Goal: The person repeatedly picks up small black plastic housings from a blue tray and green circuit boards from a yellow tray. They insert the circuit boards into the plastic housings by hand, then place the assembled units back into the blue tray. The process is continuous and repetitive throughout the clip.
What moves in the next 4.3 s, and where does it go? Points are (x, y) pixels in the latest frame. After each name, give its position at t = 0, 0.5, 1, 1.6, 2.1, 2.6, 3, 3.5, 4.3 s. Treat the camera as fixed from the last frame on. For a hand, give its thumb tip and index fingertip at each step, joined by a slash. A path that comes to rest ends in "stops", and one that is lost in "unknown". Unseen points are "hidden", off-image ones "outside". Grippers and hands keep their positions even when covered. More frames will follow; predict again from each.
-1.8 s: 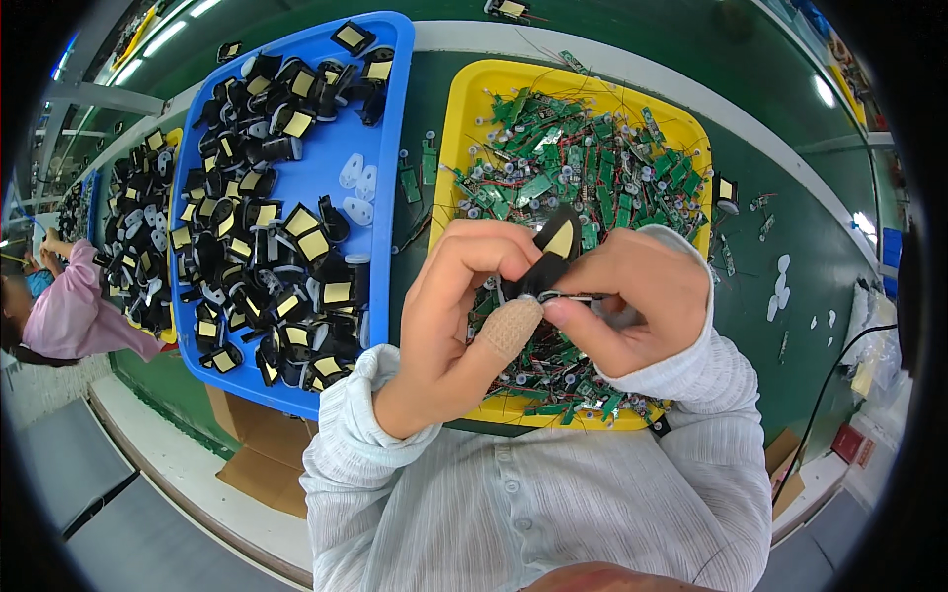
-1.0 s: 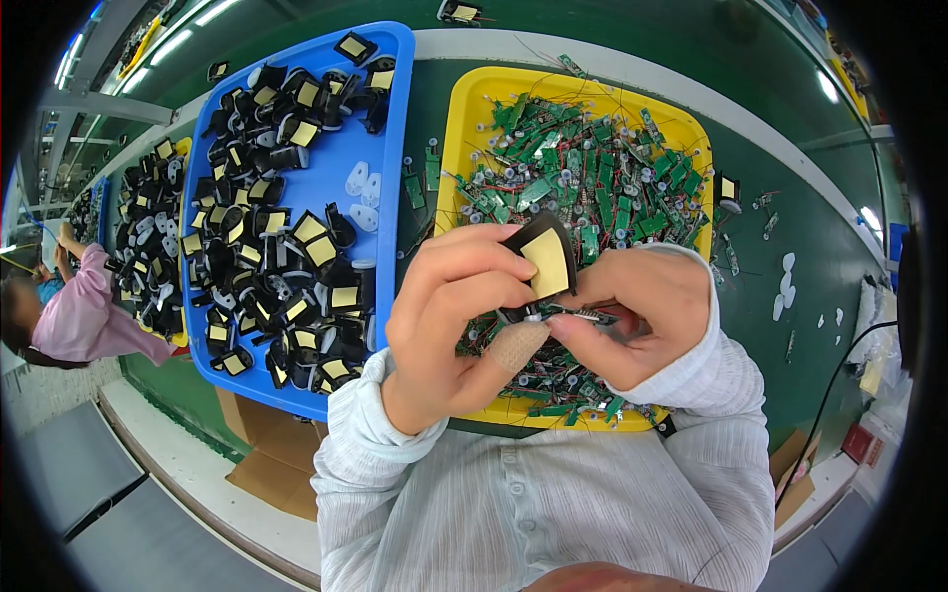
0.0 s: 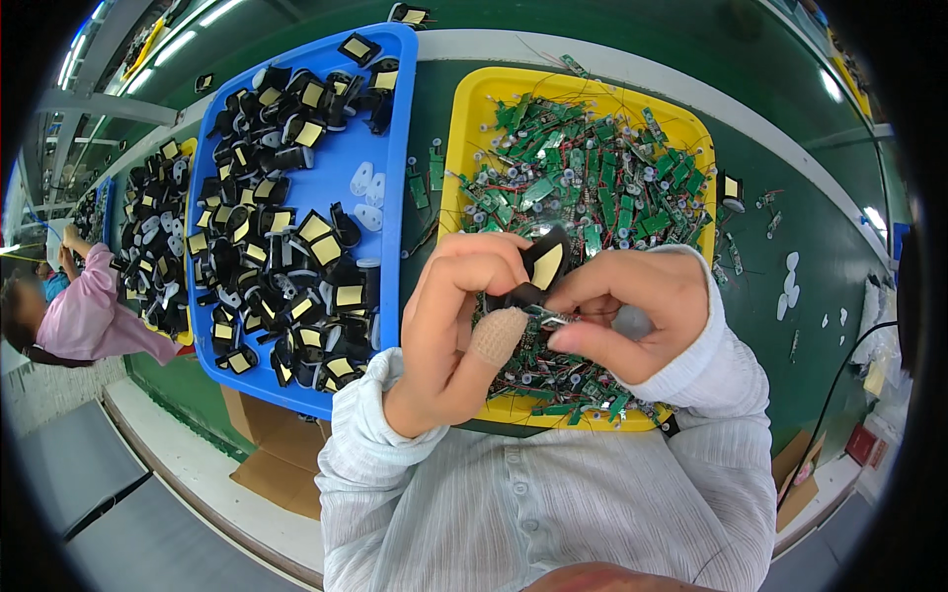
black plastic housing with yellow pad: (542, 266) (527, 270) (529, 295) (535, 292) (535, 272) (529, 270) hidden (640, 18) outside
green circuit board with wires: (548, 317) (555, 307) (568, 291) (563, 292) (562, 296) (556, 296) (91, 546) (632, 13) outside
black plastic housing with yellow pad: (345, 226) (345, 226) (345, 226) (345, 226) (345, 226) (345, 226) (345, 226) (344, 220) (372, 211)
left hand: (521, 319)/(511, 287) (526, 309)/(504, 238) (522, 300)/(524, 238) (546, 309)/(530, 242) (541, 302)/(541, 218) (547, 297)/(543, 211) (514, 283)/(500, 227) (368, 241)/(343, 231) (382, 216)/(373, 212)
right hand: (556, 340)/(566, 312) (576, 320)/(581, 289) (575, 290)/(578, 265) (574, 305)/(584, 277) (568, 310)/(585, 296) (577, 301)/(586, 286) (628, 277)/(642, 260) (640, 43)/(652, 41) (656, 143)/(666, 139)

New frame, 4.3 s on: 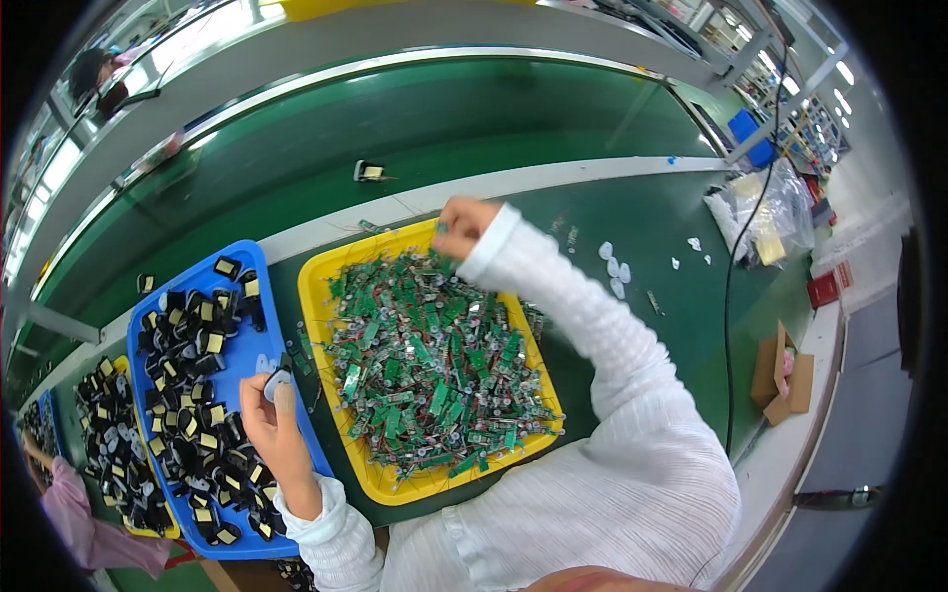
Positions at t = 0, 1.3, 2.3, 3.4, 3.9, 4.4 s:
black plastic housing with yellow pad: (280, 380) (549, 414) (387, 516) (455, 445) (428, 450) (421, 464)
green circuit board with wires: (443, 229) (671, 511) outside (469, 478) (451, 437) (448, 456)
left hand: (287, 383)/(281, 383) (554, 441)/(515, 414) (465, 487)/(412, 469) (468, 454)/(438, 423) (422, 454)/(427, 396) (458, 450)/(435, 403)
right hand: (436, 258)/(446, 248) (562, 432)/(579, 405) (461, 474)/(475, 447) (472, 450)/(473, 430) (483, 438)/(476, 411) (483, 452)/(478, 431)

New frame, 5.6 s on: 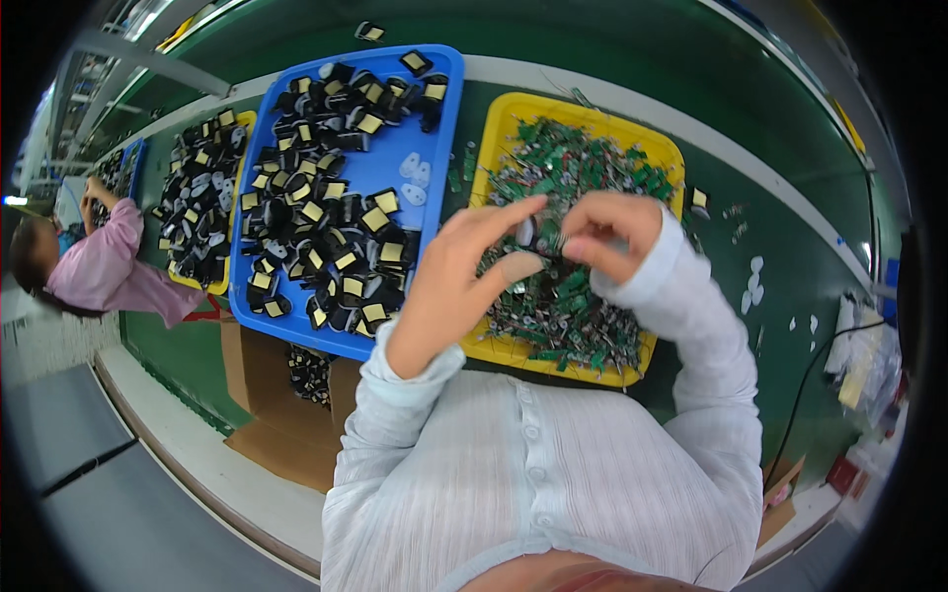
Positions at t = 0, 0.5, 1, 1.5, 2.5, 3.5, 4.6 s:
black plastic housing with yellow pad: (539, 237) (615, 55) (601, 37) stops
green circuit board with wires: (554, 243) (606, 52) (588, 33) stops
black plastic housing with yellow pad: hidden (389, 192) (386, 175) (376, 179) (516, 212) (625, 278) (618, 302)
green circuit board with wires: hidden hidden hidden hidden (627, 214) (653, 322) (628, 361)
left hand: (531, 262)/(528, 204) (404, 204)/(377, 188) (392, 178)/(374, 172) (399, 186)/(377, 178) (517, 243)/(502, 223) (610, 338)/(610, 288) (590, 339)/(597, 313)
right hand: (576, 241)/(580, 231) (623, 77)/(631, 69) (620, 261)/(633, 238) (594, 247)/(603, 227) (626, 223)/(634, 208) (632, 328)/(672, 312) (693, 303)/(703, 279)

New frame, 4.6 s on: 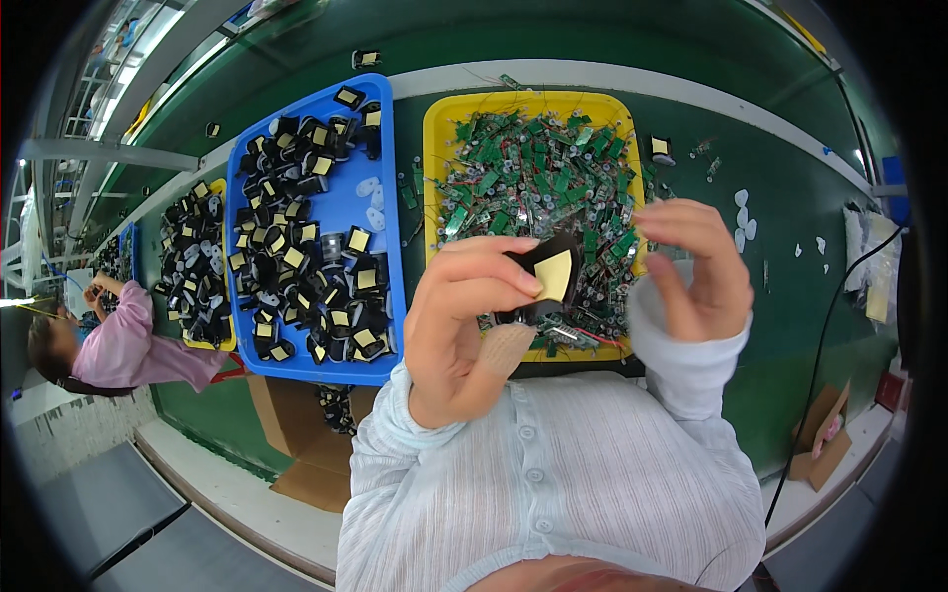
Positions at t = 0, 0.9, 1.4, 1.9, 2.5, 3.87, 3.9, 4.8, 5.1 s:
black plastic housing with yellow pad: (545, 277) (564, 284) (554, 306) (552, 304) (548, 294) (501, 227) (498, 198) (541, 29) (541, 29)
green circuit board with wires: (570, 334) (572, 314) (596, 313) (590, 296) (577, 296) (518, 242) (513, 212) (477, 22) (477, 22)
black plastic housing with yellow pad: (357, 241) (357, 241) (357, 241) (357, 241) (357, 241) (357, 241) (357, 241) (336, 224) (343, 239)
left hand: (529, 320)/(518, 294) (560, 330)/(533, 257) (522, 293)/(543, 252) (522, 294)/(536, 246) (540, 298)/(533, 244) (496, 245)/(478, 190) (483, 236)/(463, 181) (349, 242)/(335, 232) (342, 247)/(326, 237)
right hand: (649, 256)/(648, 227) (568, 320)/(570, 296) (584, 316)/(582, 291) (587, 294)/(589, 273) (574, 299)/(575, 275) (545, 226)/(542, 223) (542, 209)/(540, 209) (544, 273)/(542, 230) (535, 249)/(541, 233)

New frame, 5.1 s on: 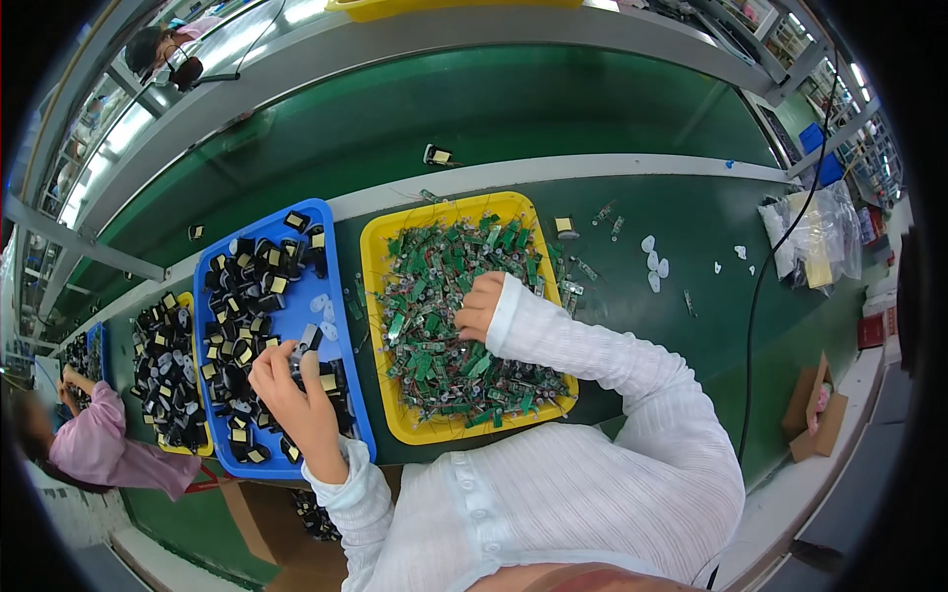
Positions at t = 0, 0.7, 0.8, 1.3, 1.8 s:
black plastic housing with yellow pad: (305, 348) (402, 321) (411, 310) (440, 300) (446, 305)
green circuit board with wires: hidden (462, 303) (461, 308) (469, 316) (514, 300)
left hand: (305, 355)/(291, 347) (401, 325)/(397, 328) (406, 327)/(405, 318) (453, 341)/(434, 308) (464, 348)/(441, 314)
right hand: (466, 339)/(469, 324) (474, 310)/(471, 302) (476, 310)/(476, 298) (476, 322)/(477, 309) (511, 320)/(511, 289)

